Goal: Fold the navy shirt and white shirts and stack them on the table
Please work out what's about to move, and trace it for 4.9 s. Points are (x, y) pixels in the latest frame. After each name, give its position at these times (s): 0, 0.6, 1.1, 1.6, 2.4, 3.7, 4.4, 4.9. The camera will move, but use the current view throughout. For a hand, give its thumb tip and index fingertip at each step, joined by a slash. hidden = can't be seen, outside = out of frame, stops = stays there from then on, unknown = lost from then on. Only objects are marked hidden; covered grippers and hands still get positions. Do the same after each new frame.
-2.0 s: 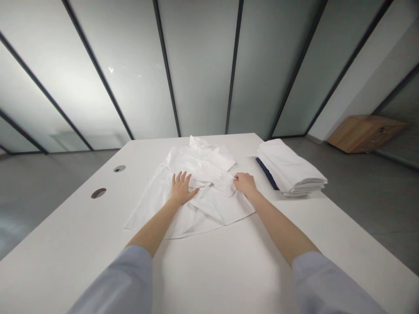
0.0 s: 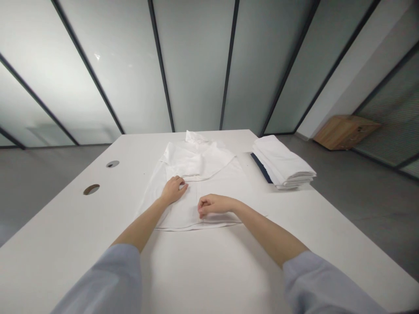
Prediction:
white button-up shirt: (196, 181) (199, 183) (204, 199) (205, 210) (207, 225) (206, 225) (202, 216) (201, 214)
left hand: (186, 184)/(184, 186) (183, 185)/(175, 175) (184, 175)/(180, 170) (189, 184)/(183, 176) (196, 175)/(191, 173) (197, 180)/(191, 174) (167, 166)/(169, 167) (122, 163)/(118, 161)
right hand: (201, 209)/(201, 210) (221, 183)/(224, 174) (225, 176)/(226, 170) (221, 185)/(225, 177) (215, 178)/(220, 177) (214, 178)/(212, 176) (237, 165)/(236, 167) (240, 158)/(239, 155)

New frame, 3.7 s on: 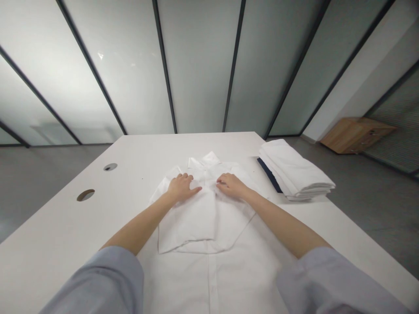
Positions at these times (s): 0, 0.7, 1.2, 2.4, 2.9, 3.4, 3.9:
white button-up shirt: (209, 238) (204, 226) (203, 226) (198, 208) stops
left hand: (200, 187)/(193, 180) (168, 171)/(170, 171) (119, 167)/(115, 165) (192, 185)/(193, 176) (169, 169)/(181, 168) (156, 194)/(164, 191) (155, 213)/(160, 212)
right hand: (217, 185)/(216, 182) (243, 171)/(242, 173) (248, 164)/(246, 160) unknown

